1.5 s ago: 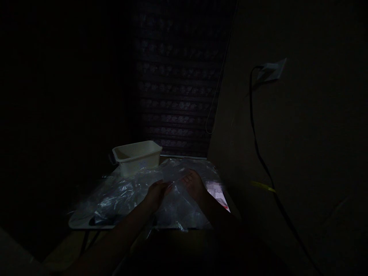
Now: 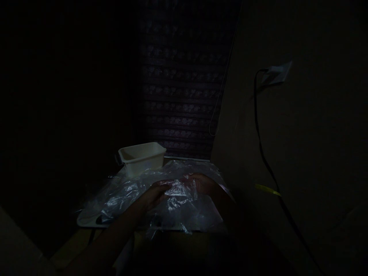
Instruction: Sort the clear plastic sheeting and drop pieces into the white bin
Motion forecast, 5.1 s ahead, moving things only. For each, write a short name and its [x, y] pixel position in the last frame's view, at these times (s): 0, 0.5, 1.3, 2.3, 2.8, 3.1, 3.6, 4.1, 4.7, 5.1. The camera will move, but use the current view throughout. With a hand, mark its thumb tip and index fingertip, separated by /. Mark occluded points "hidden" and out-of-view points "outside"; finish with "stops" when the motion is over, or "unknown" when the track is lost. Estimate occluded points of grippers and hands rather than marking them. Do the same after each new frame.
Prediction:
small clear plastic bag: [179, 189] [181, 184] [172, 186] [176, 188] [178, 186] [177, 185] [177, 188] [176, 193] [177, 191] [177, 186]
left hand: [172, 186]/[175, 181] [164, 180]/[165, 176] [148, 172]/[165, 173] [167, 182]/[169, 179] [167, 186]/[169, 183] [170, 184]/[170, 176] [165, 188]/[170, 181] [169, 186]/[172, 184] [168, 188]/[168, 186] [166, 186]/[168, 182]
right hand: [189, 177]/[186, 178] [193, 171]/[193, 173] [184, 176]/[183, 166] [186, 179]/[189, 181] [190, 182]/[187, 179] [190, 177]/[188, 173] [186, 182]/[187, 182] [186, 180]/[188, 184] [185, 184]/[189, 185] [189, 183]/[188, 181]

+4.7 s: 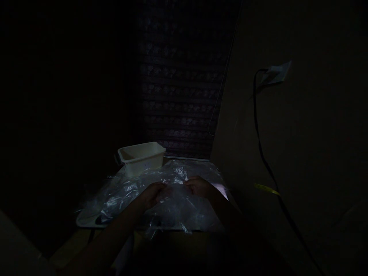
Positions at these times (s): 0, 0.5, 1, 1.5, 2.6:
small clear plastic bag: [177, 191] [176, 186] [177, 185] [177, 179] [178, 182]

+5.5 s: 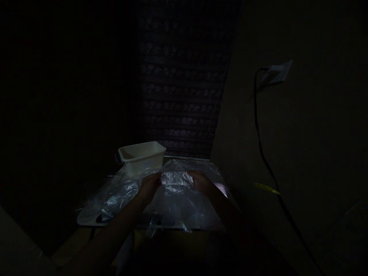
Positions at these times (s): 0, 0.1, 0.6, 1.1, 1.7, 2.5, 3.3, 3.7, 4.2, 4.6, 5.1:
small clear plastic bag: [177, 179] [176, 180] [176, 186] [177, 187] [173, 192] [175, 194] [168, 178] [166, 179] stops
left hand: [162, 174]/[160, 178] [161, 174]/[159, 180] [174, 184]/[174, 182] [176, 187]/[173, 190] [177, 180]/[171, 188] [175, 185]/[177, 188] [166, 171]/[166, 172] [169, 173]/[168, 172] [170, 174]/[169, 172] [172, 176]/[170, 174] [172, 176]/[169, 171]
right hand: [188, 173]/[186, 176] [187, 173]/[187, 177] [181, 177]/[182, 181] [182, 175]/[182, 166] [177, 171]/[178, 177] [179, 172]/[177, 175] [177, 175]/[178, 179] [174, 178]/[175, 180] [172, 181]/[173, 183] [170, 183]/[172, 184] [175, 175]/[174, 177]

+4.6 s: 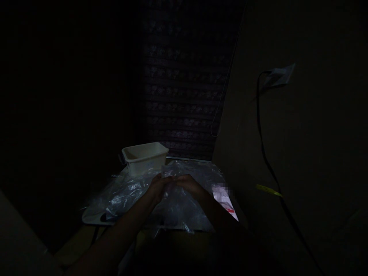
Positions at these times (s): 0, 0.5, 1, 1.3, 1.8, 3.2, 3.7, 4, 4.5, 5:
small clear plastic bag: [170, 182] [171, 182] [174, 182] [178, 180] [178, 174] [172, 176] [175, 177] stops
right hand: [173, 184]/[174, 185] [177, 176]/[177, 178] [178, 176]/[178, 179] [180, 176]/[180, 180] [181, 177]/[180, 178] [188, 171]/[188, 164] [186, 171]/[183, 169] [188, 170]/[185, 167] [186, 173]/[182, 172] [184, 175]/[182, 175]

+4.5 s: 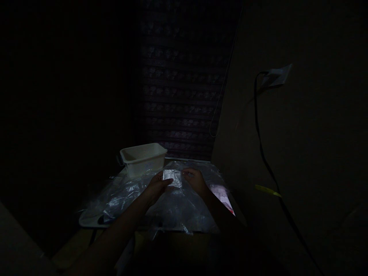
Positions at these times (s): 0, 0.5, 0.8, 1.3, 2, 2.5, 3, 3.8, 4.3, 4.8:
small clear plastic bag: [173, 179] [173, 180] [173, 181] [174, 182] [174, 182] [172, 182] [174, 182] [173, 180] [168, 162] [168, 158]
left hand: [174, 180]/[173, 172] [174, 179]/[175, 174] [175, 178]/[174, 174] [175, 180]/[175, 179] [174, 181]/[173, 180] [174, 180]/[174, 179] [174, 179]/[174, 179] [169, 179]/[167, 182] unknown
right hand: [184, 174]/[180, 173] [182, 175]/[180, 176] [182, 177]/[181, 180] [180, 176]/[180, 181] [182, 174]/[182, 177] [178, 179]/[179, 181] [177, 176]/[176, 177] [176, 177]/[178, 181] [171, 165]/[174, 169] [172, 159]/[173, 163]

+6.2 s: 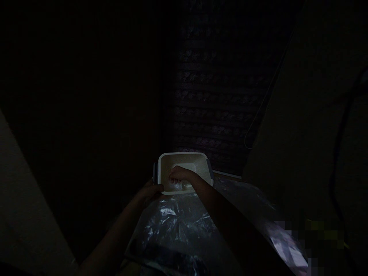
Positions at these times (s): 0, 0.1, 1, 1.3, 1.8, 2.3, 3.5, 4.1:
crumpled clear plastic sheet: [193, 234] [193, 234] [193, 234] [205, 230] [210, 207] [206, 212] [213, 206] [215, 208]
left hand: [164, 189]/[165, 182] [165, 187]/[164, 181] [164, 174]/[156, 170] outside/[212, 246] [208, 202]/[208, 203] [205, 201]/[205, 198] [218, 211]/[220, 206] [221, 216]/[219, 204]
right hand: [170, 178]/[170, 182] [169, 185]/[170, 189] outside/[204, 235] [226, 269]/[218, 255] [241, 193]/[232, 191] [233, 208]/[228, 204] [237, 211]/[233, 209] [246, 221]/[239, 204]

